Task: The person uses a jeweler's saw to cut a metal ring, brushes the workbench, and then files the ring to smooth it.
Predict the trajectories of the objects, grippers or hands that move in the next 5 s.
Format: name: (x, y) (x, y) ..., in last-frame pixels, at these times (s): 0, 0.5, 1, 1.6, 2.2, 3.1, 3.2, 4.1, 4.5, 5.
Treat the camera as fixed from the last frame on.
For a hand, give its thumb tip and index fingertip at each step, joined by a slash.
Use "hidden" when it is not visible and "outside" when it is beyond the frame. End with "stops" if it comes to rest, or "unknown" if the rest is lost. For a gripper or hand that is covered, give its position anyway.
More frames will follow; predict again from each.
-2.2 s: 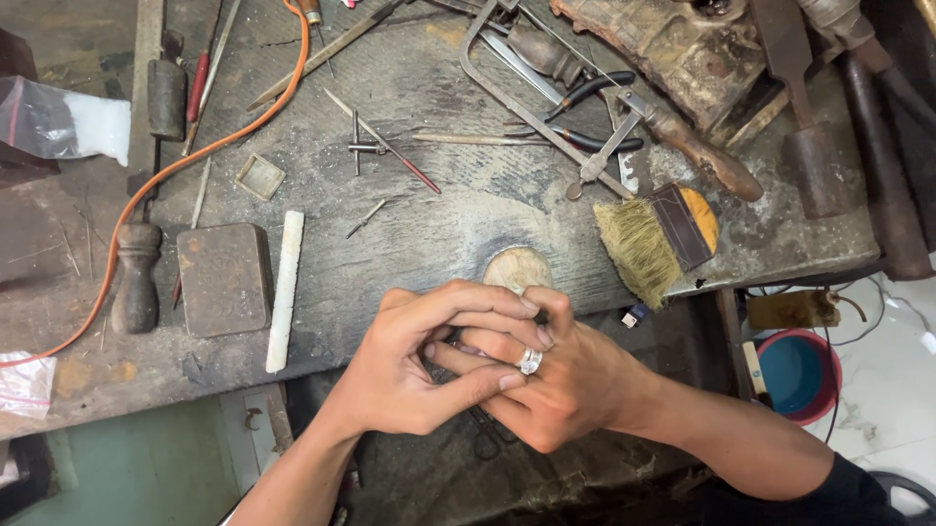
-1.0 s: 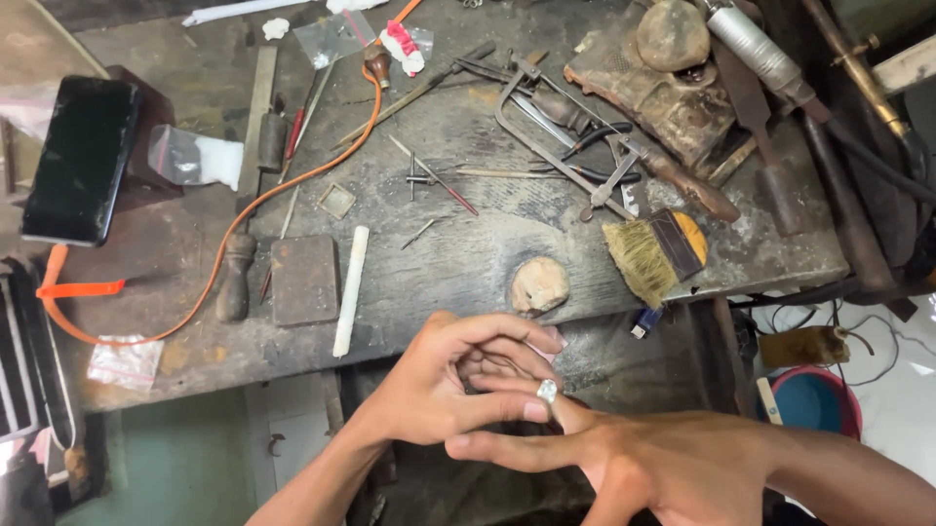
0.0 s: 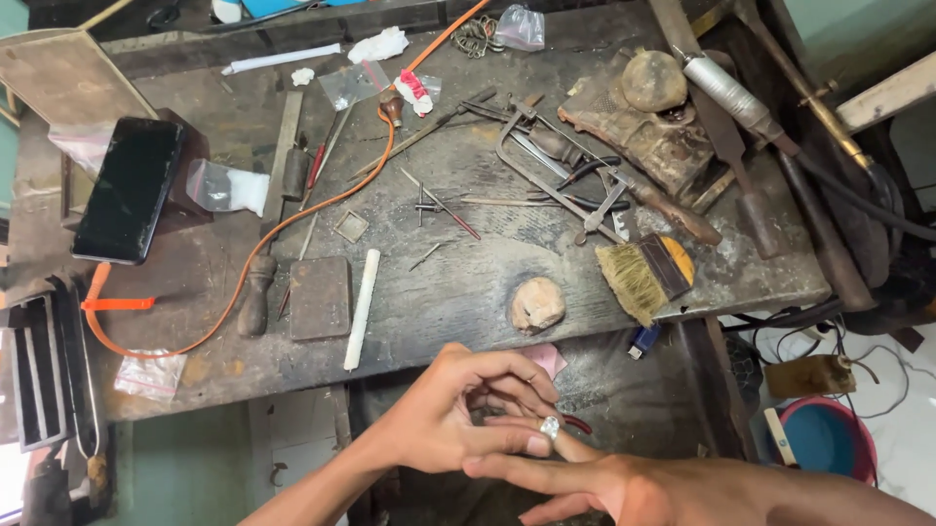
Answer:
silver ring: (550, 427) (516, 426) (498, 428) (408, 353) (429, 332) (549, 284) stops
flat needle file with red handle: (524, 203) (524, 203) (524, 203) (524, 203) (558, 259) (617, 355) (618, 359) (595, 344) (591, 344) (563, 291)
left hand: (549, 454)/(551, 405) (519, 446)/(508, 417) (501, 450)/(477, 418) (414, 370)/(391, 355) (436, 348)/(423, 326) (547, 295)/(549, 273) (549, 297)/(552, 279) (551, 292)/(551, 289) stops
right hand: (540, 522)/(476, 459) (520, 510)/(469, 486) outside outside (509, 207)/(516, 203) (643, 395)/(639, 373) (643, 395)/(638, 376) (613, 373)/(607, 359) (610, 377)/(605, 358) (574, 313)/(569, 295)

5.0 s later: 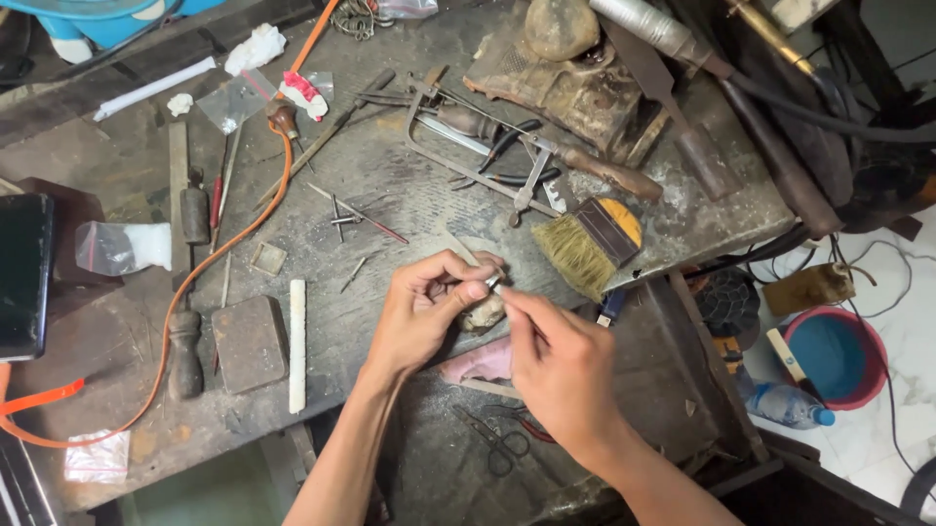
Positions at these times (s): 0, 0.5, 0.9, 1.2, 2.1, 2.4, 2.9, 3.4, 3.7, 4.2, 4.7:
flat needle file with red handle: (496, 288) (519, 318) (514, 310) (496, 282) (552, 343) (532, 315) (552, 342) (505, 291) (539, 326) (495, 281) (523, 318)
right hand: (514, 308)/(505, 291) (535, 343)/(526, 321) (532, 335)/(525, 322) (515, 311)/(508, 289) (577, 371)/(564, 355) (554, 348)/(540, 323) (573, 375)/(565, 352) (526, 311)/(519, 292) (562, 359)/(556, 334) (519, 305)/(511, 286) (546, 355)/(530, 328)

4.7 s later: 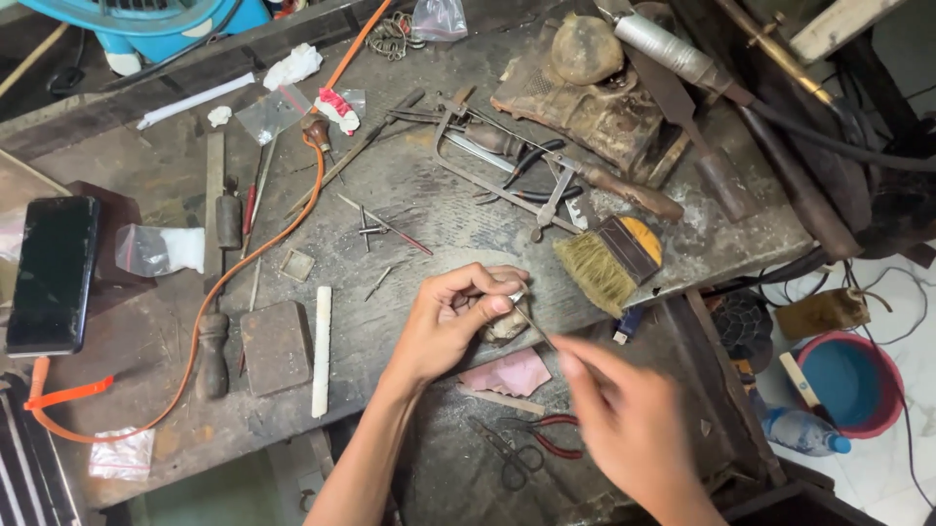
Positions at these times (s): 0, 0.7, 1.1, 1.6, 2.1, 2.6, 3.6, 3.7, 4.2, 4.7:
flat needle file with red handle: (541, 332) (516, 295) (561, 350) (541, 325) (524, 304) (555, 352) (534, 309) (564, 348) (552, 323) (534, 309)
right hand: (563, 368)/(548, 341) (533, 324)/(525, 300) (585, 383)/(569, 363) (561, 353)/(548, 336) (545, 333)/(532, 311) (570, 378)/(560, 355) (560, 335)/(546, 308) (588, 386)/(581, 358) (574, 349)/(567, 328) (558, 335)/(547, 314)

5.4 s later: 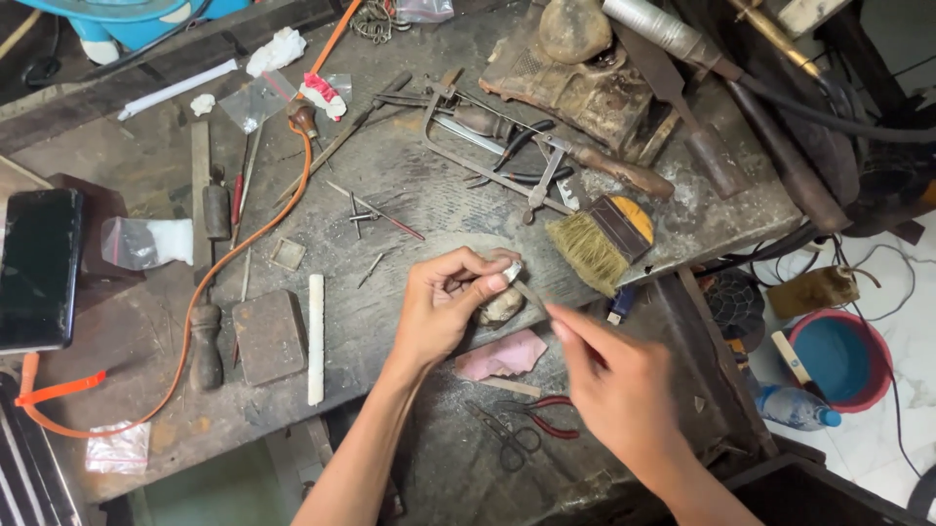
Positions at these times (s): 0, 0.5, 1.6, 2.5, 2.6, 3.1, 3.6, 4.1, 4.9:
silver ring: (512, 272) (512, 272) (477, 263) (512, 310) (508, 312) (502, 308) stops
flat needle file with red handle: (540, 304) (559, 324) (548, 281) (465, 240) stops
left hand: (506, 280)/(501, 278) (507, 278)/(501, 281) (468, 276)/(473, 247) (490, 317)/(489, 297) (500, 323)/(493, 306) (500, 315)/(490, 294) (498, 315)/(486, 290) (499, 318)/(484, 292) (497, 310)/(494, 299)
right hand: (559, 335)/(550, 306) (582, 354)/(573, 330) (564, 297)/(553, 275) (499, 317)/(507, 291) (498, 315)/(504, 300) (508, 303)/(510, 302) (512, 309)/(516, 308) (515, 307)/(518, 306) (512, 313)/(517, 297)

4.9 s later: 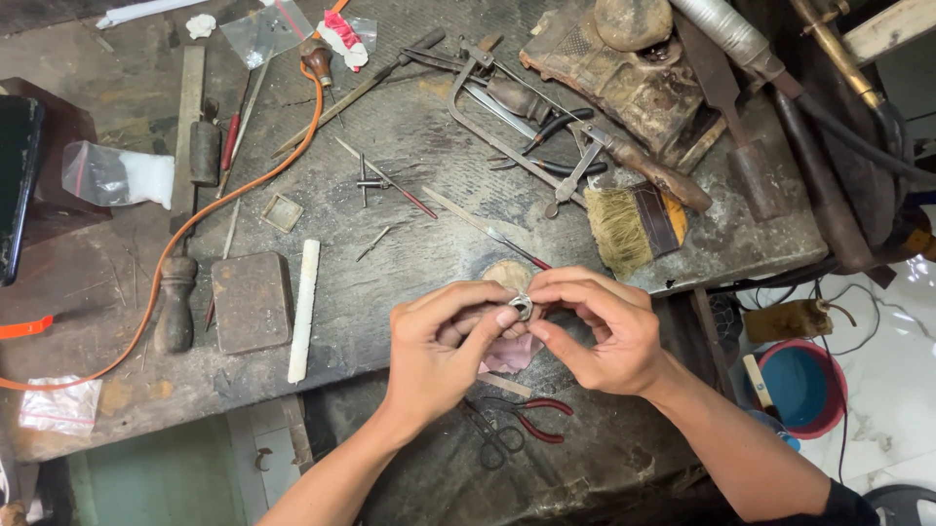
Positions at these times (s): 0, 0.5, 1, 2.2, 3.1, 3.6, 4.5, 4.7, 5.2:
silver ring: (519, 307) (519, 306) (520, 306) (521, 315) (517, 319) (511, 306) (502, 298) (510, 302) (524, 299)
flat needle file with red handle: (490, 231) (490, 231) (490, 231) (490, 231) (490, 231) (490, 231) (500, 250) (528, 258) (567, 330)
left hand: (513, 312)/(512, 300) (509, 311)/(505, 292) (507, 316)/(505, 293) (516, 318)/(512, 297) (528, 336)/(516, 299) (508, 320)/(498, 277) (511, 316)/(501, 276) (524, 313)/(511, 289) (524, 304)/(522, 292)
right hand: (530, 318)/(537, 301) (529, 322)/(535, 300) (541, 309)/(538, 294) (525, 311)/(528, 308) (520, 325)/(525, 328) (570, 254)/(564, 225) (571, 288)/(545, 261) (551, 298)/(548, 262) (574, 367)/(576, 334)

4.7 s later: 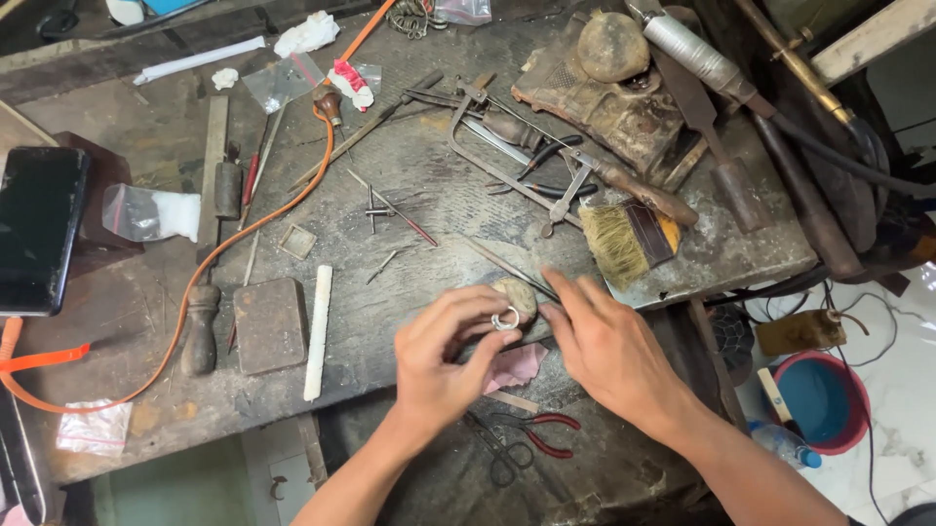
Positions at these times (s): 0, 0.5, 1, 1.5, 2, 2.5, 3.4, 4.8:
flat needle file with red handle: (521, 275) (562, 342) (545, 343) (540, 333) (545, 339) (541, 329) (538, 309) (548, 335)
left hand: (519, 328)/(505, 305) (519, 319)/(516, 307) (517, 317)/(510, 301) (515, 316)/(515, 304) (512, 309)/(511, 305) (514, 311)/(511, 305) (511, 311)/(512, 303) (517, 316)/(512, 308)
right hand: (546, 313)/(542, 278) (572, 379)/(573, 347) (555, 379)/(551, 349) (554, 367)/(544, 338) (564, 372)/(552, 343) (558, 363)/(548, 335) (553, 343)/(542, 313) (562, 366)/(550, 339)

